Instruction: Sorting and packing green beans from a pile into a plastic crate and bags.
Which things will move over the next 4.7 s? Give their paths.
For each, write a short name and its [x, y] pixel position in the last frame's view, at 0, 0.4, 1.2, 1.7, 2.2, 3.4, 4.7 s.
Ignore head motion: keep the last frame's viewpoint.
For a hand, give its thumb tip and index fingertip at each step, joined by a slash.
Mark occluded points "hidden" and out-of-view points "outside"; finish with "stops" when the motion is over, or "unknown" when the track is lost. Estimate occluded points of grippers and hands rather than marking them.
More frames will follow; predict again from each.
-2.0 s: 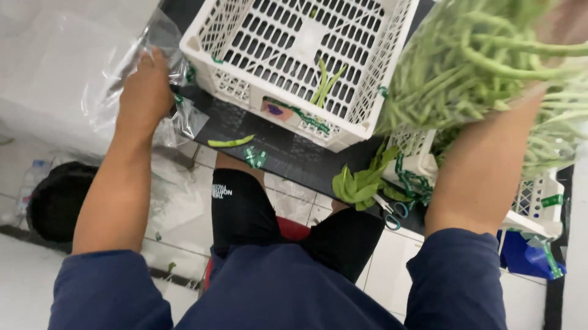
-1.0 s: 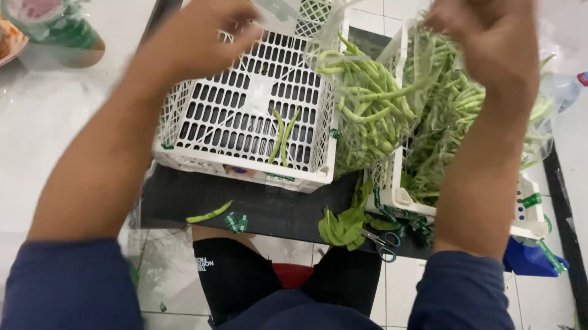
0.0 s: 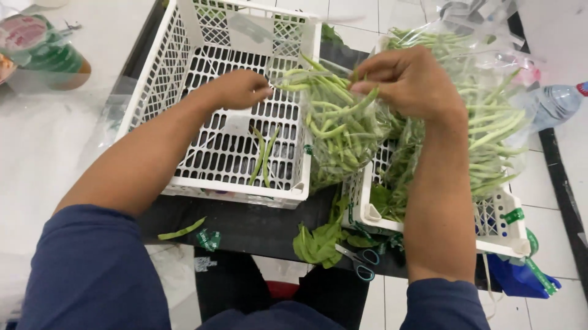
small bunch of green beans: [354, 89] outside [297, 60] [242, 27] [236, 97] [238, 145] [236, 145]
left hand: [271, 93]/[265, 103] [261, 43]/[252, 58] [286, 71]/[286, 69] [242, 45]/[243, 60] [233, 109]/[234, 110] [248, 137]/[237, 140] [250, 110]/[237, 111]
right hand: [355, 83]/[355, 82] [491, 7]/outside [312, 72]/[319, 55] [326, 76]/[327, 81] [315, 96]/[317, 71] [322, 86]/[332, 79] [331, 86]/[328, 71]

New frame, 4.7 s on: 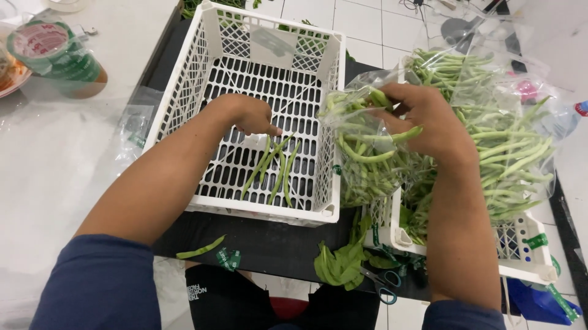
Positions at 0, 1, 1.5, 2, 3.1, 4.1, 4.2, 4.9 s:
small bunch of green beans: [379, 97] [440, 89] [439, 83] [441, 79] [351, 78] [281, 113] [283, 125] [283, 155]
left hand: [278, 131]/[262, 131] [291, 116]/[275, 117] [290, 118]/[274, 116] [291, 114]/[278, 113] [324, 93]/[333, 80] [286, 121]/[268, 132] [286, 131]/[268, 141] [289, 136]/[266, 136]
right hand: [372, 115]/[369, 99] [417, 70]/[421, 67] [411, 71]/[422, 68] [429, 59]/[429, 47] [323, 82]/[337, 80] [380, 114]/[362, 100] [392, 116]/[360, 101] [388, 141]/[368, 134]

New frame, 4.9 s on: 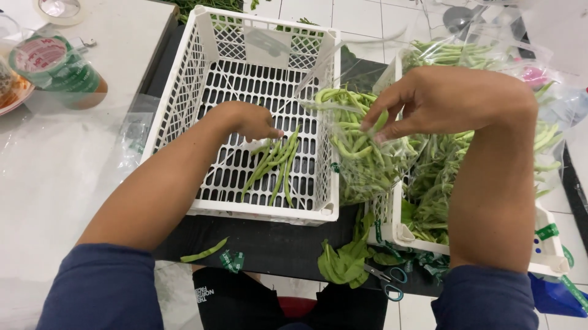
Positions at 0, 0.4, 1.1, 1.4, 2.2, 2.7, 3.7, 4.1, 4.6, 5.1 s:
small bunch of green beans: [379, 124] [387, 107] [416, 54] [466, 20] [288, 105] [254, 47] [269, 144] [273, 146] [275, 146] [265, 159]
small bunch of green beans: hidden hidden hidden hidden hidden hidden hidden hidden [354, 98] [397, 56]
left hand: [285, 136]/[263, 136] [281, 129]/[263, 124] [284, 94]/[277, 98] [279, 46]/[274, 47] [271, 87]/[315, 115] [250, 31]/[269, 70] [267, 152]/[279, 139] [270, 150]/[279, 137] [267, 148]/[272, 145] [276, 141]/[279, 127]
right hand: [382, 136]/[362, 130] [376, 121]/[364, 120] [420, 44]/[422, 29] outside [314, 100]/[308, 84] [363, 74]/[368, 85] [365, 118]/[356, 99] [359, 115]/[356, 109] [362, 113]/[350, 107] [400, 78]/[393, 67]

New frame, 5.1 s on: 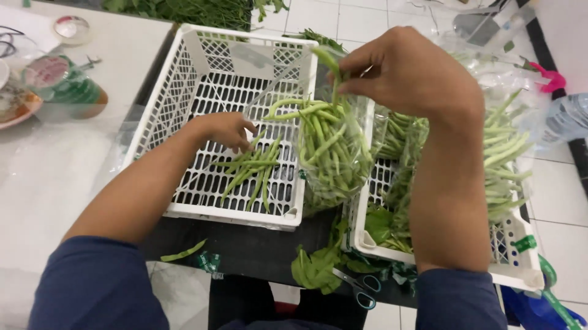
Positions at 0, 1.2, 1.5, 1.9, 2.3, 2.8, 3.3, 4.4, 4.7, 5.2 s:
small bunch of green beans: [333, 69] [182, 118] [228, 112] [253, 108] [250, 106] [260, 123] [233, 106] [216, 136] [179, 144] [179, 144]
small bunch of green beans: hidden hidden hidden hidden [316, 105] [335, 105] [337, 99] [335, 97] [332, 98] [312, 161]
left hand: [251, 148]/[257, 135] [269, 82]/[274, 94] [212, 49]/[219, 74] [260, 125]/[259, 112] [262, 124]/[253, 119] [271, 134]/[264, 124] [240, 119]/[232, 105] [235, 132]/[226, 124] [267, 119]/[264, 110] [277, 165]/[282, 118]
right hand: [335, 89]/[331, 79] [289, 62]/[305, 35] [318, 138]/[302, 119] [307, 133]/[300, 119] [308, 123]/[314, 110] [312, 109]/[315, 99] [318, 106]/[323, 98] [326, 100]/[329, 91] [330, 98]/[333, 89] [293, 144]/[303, 140]

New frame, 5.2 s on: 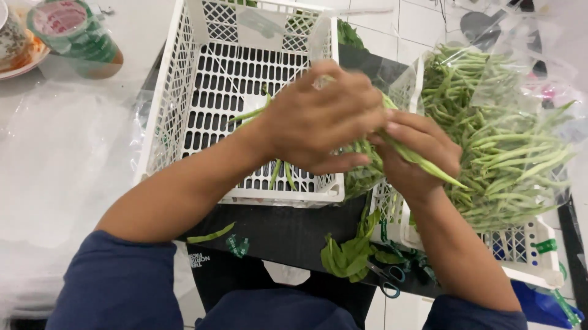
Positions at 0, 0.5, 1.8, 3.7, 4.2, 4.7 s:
clear bag of green beans: [363, 151] [363, 151] [363, 151] [430, 149] [390, 120] [354, 111]
small bunch of green beans: [404, 149] [376, 96] [236, 109] stops
left hand: [372, 151]/[387, 101] [357, 88]/[353, 91] [286, 60]/[269, 89] unknown
right hand: [374, 130]/[390, 126] [386, 123]/[379, 88] [382, 30]/[396, 51] outside [522, 120]/[510, 150] [386, 40]/outside

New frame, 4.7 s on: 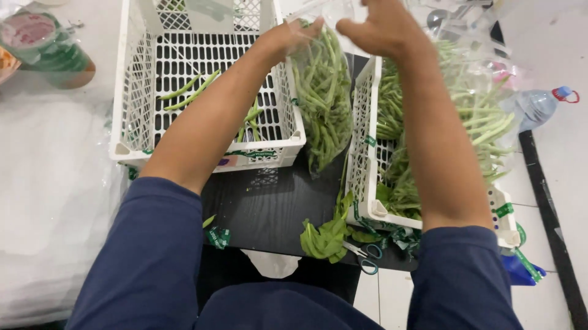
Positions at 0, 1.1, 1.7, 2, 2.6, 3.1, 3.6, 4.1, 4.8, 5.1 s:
clear bag of green beans: [322, 96] [366, 91] [359, 93] stops
white plastic crate: [210, 84] [210, 84] [220, 91] [220, 103] stops
left hand: [324, 18]/[299, 26] [387, 32]/[365, 64] [308, 164]/[274, 162] [288, 121]/[277, 123] [295, 103]/[272, 114] [292, 116]/[268, 117] [287, 116]/[264, 116] [286, 114]/[261, 119] [289, 125]/[265, 125] [292, 130]/[268, 126]
right hand: [338, 25]/outside [414, 77]/[409, 88] [387, 94]/[382, 58] [370, 88]/[378, 75] [366, 86]/[389, 66] [371, 85]/[392, 70] [381, 89]/[384, 75] [384, 89]/[392, 76] [374, 96]/[386, 89] [370, 91]/[383, 75]

